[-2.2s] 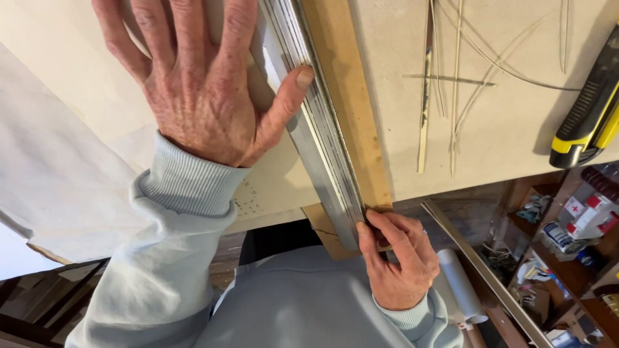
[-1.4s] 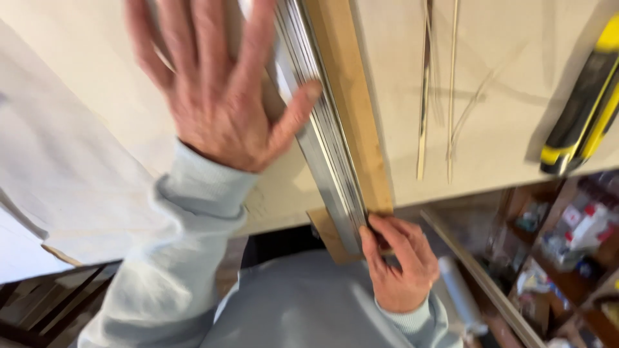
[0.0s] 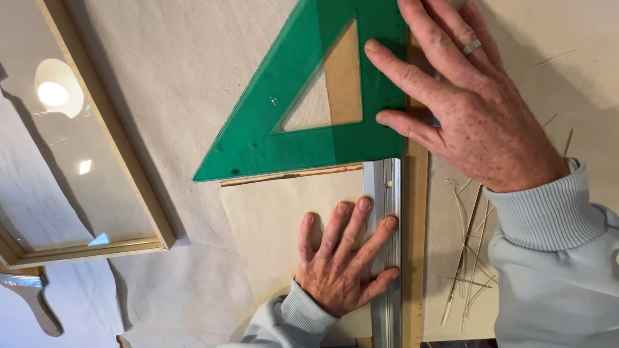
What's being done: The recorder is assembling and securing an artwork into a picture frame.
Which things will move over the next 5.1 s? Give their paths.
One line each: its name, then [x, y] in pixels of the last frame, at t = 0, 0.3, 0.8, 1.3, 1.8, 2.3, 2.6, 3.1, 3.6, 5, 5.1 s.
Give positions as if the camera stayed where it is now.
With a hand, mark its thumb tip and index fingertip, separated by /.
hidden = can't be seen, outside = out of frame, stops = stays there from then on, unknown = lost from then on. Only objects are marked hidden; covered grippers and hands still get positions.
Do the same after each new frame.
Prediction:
metal ruler: [386, 276] [387, 275] [388, 275] [388, 272] [385, 273] [382, 270] [380, 270] [361, 253] [365, 228] [357, 228] [355, 231]
green set square: [327, 108] [330, 108] [324, 112] [325, 108] [318, 112] [197, 158] stops
left hand: [400, 270]/[389, 219] [400, 271]/[390, 219] [399, 271]/[387, 219] [399, 270]/[387, 218] [397, 271]/[383, 217] [395, 272]/[384, 219] [392, 272]/[380, 219] [385, 262]/[368, 206] [388, 249]/[367, 185] [378, 250]/[361, 190] [378, 250]/[362, 191]
right hand: [384, 116]/[368, 52] [387, 116]/[374, 52] [378, 118]/[366, 52] [378, 119]/[367, 53] [408, 164]/[392, 141] [387, 209]/[387, 151] [389, 213]/[402, 155] outside/[394, 343] [376, 347]/[392, 338] outside/[379, 339] outside/[379, 339]

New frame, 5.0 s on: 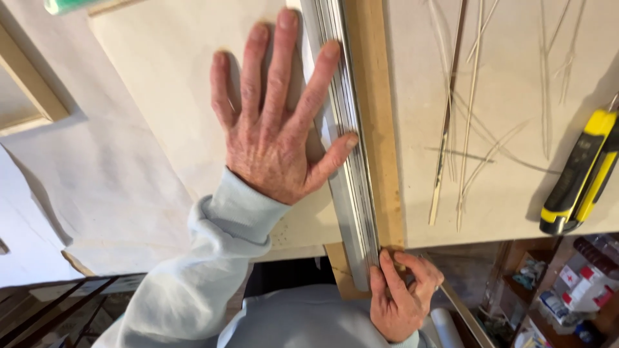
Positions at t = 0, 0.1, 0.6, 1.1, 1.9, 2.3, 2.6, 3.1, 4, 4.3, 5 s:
metal ruler: [340, 121] [339, 125] [339, 123] [343, 118] [332, 122] [335, 120] [336, 119] [344, 133] [337, 143] [347, 143] [356, 155]
yellow and black utility knife: [583, 169] [583, 169] [583, 169] [583, 169] [583, 169] [583, 169] [583, 169] [583, 169] [583, 169] [583, 169] [495, 64]
thin paper trimmings: [462, 102] [462, 102] [462, 102] [462, 102] [462, 102] [462, 102] [462, 102] [462, 102] [462, 102] [462, 102] [565, 9]
left hand: [362, 132]/[333, 48] [362, 132]/[334, 48] [362, 131]/[333, 46] [369, 128]/[335, 45] [360, 128]/[326, 45] [358, 128]/[331, 45] [359, 127]/[330, 44] [346, 147]/[342, 51] [355, 178]/[317, 49] [363, 183]/[331, 47] [371, 188]/[347, 51]
right hand: [373, 268]/[380, 257] [373, 269]/[379, 256] [372, 266]/[379, 255] [378, 262]/[384, 252] [375, 262]/[382, 252] [370, 264]/[377, 253] [371, 264]/[378, 253] [375, 255]/[382, 247] [375, 257]/[382, 243] [562, 189]/outside [459, 57]/[478, 17]

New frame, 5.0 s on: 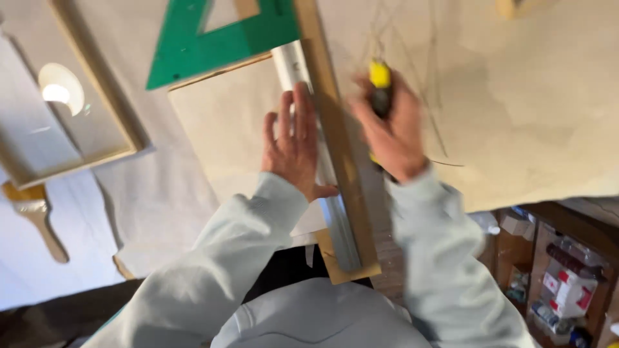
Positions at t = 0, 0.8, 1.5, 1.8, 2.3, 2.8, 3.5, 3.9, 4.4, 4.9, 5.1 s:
metal ruler: [319, 162] [321, 157] [320, 151] [319, 148] [319, 151] [318, 153] [316, 149] stops
yellow and black utility knife: [380, 102] [343, 97] outside [335, 72] [316, 82] [309, 80] [314, 83] [313, 83] [316, 88] [313, 102] [315, 106]
thin paper trimmings: [421, 72] [437, 115] stops
left hand: [334, 188]/[307, 97] [332, 183]/[303, 92] [336, 182]/[307, 88] [333, 183]/[305, 93] [339, 176]/[310, 94] [334, 183]/[312, 95] [337, 179]/[310, 94] [337, 180]/[309, 94] [336, 178]/[308, 94] [339, 175]/[306, 92] [338, 173]/[304, 89]
right hand: [358, 99]/[364, 79] [336, 112]/[349, 61] [329, 14]/outside [332, 102]/[336, 44] [317, 109]/[315, 56] [313, 100]/[308, 42] [311, 95]/[307, 43] [310, 96]/[305, 44] [312, 103]/[307, 50] [318, 119]/[309, 65] [319, 124]/[310, 71]

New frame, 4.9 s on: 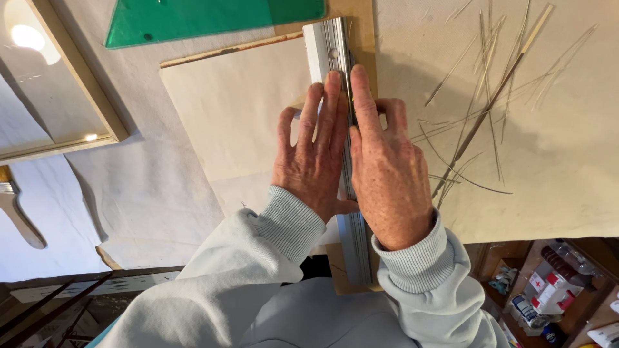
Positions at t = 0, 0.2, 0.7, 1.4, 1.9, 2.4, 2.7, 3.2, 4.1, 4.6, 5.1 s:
yellow and black utility knife: [356, 116] [357, 121] [357, 135] [360, 160] [362, 176] [363, 189] [363, 203] [365, 216] [370, 240] [375, 254] [379, 261]
left hand: [368, 191]/[343, 96] [367, 190]/[342, 93] [365, 189]/[343, 93] [360, 192]/[341, 95] [364, 178]/[341, 91] [358, 188]/[338, 91] [354, 193]/[338, 93] [361, 195]/[331, 90] stops
right hand: [357, 134]/[360, 73] [358, 140]/[360, 80] [360, 154]/[360, 97] [363, 182]/[365, 130] [362, 195]/[366, 152] [361, 212]/[366, 172] [359, 220]/[367, 183] [362, 236]/[368, 202] [371, 260]/[374, 229] [373, 272]/[374, 240] [375, 279]/[378, 247]

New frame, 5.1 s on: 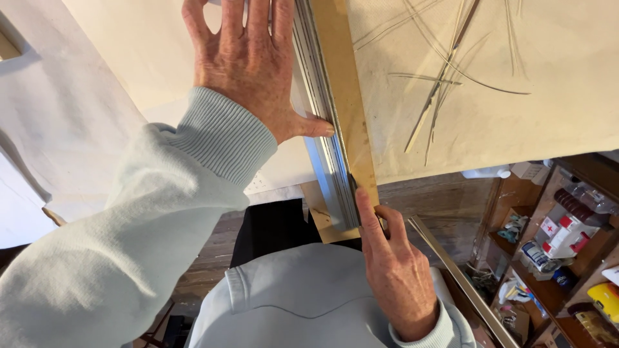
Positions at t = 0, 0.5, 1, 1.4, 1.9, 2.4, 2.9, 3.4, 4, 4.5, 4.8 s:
metal ruler: [311, 63] [302, 88] [313, 77] [305, 75] [307, 99] [374, 100] outside stops
yellow and black utility knife: [368, 213] [543, 100] [564, 134] stops
cream backing sheet: [192, 66] [192, 66] [192, 66] [192, 66] [192, 66] [230, 96] [239, 109] [431, 91] [434, 137] [444, 103] [451, 97]
colourful painting on board: hidden hidden hidden hidden hidden [133, 121] [152, 105] [214, 98] [210, 114] [222, 93] [211, 104]
left hand: [332, 131]/outside [329, 131]/outside [335, 131]/outside [330, 107]/outside [199, 164]/[114, 127] [186, 146]/[128, 120] [175, 123]/[162, 109] [175, 159]/[130, 124] [194, 157]/[145, 123] stops
right hand: [364, 231]/[363, 192] [516, 111]/[593, 55] [420, 138]/[469, 91] [323, 225]/[363, 184] [345, 231]/[368, 200] [352, 225]/[375, 202] [313, 184]/[332, 143] [523, 180]/[559, 150] [294, 160]/[292, 114] [309, 138]/[314, 91] [296, 149]/[300, 94]

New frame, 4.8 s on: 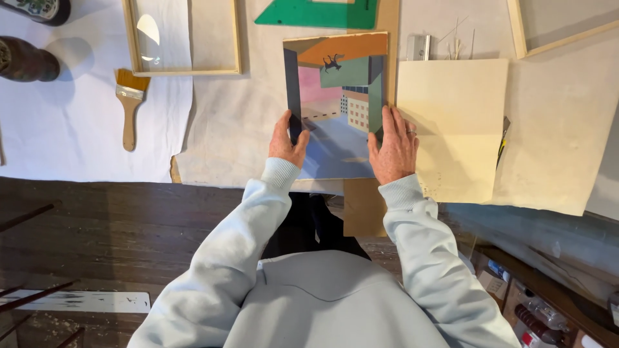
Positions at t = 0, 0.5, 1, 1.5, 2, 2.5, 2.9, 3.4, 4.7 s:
colourful painting on board: [337, 106] [332, 124] [222, 91] outside outside outside outside outside outside
left hand: [307, 133]/[288, 111] [294, 124]/[278, 113] [75, 88]/[119, 57] [43, 28]/outside [70, 16]/outside [64, 17]/outside [78, 12]/outside [109, 14]/outside [110, 8]/outside
right hand: [370, 136]/[383, 108] [371, 128]/[381, 111] [348, 98]/[332, 79] [173, 23]/outside [180, 1]/outside outside outside [204, 4]/outside outside

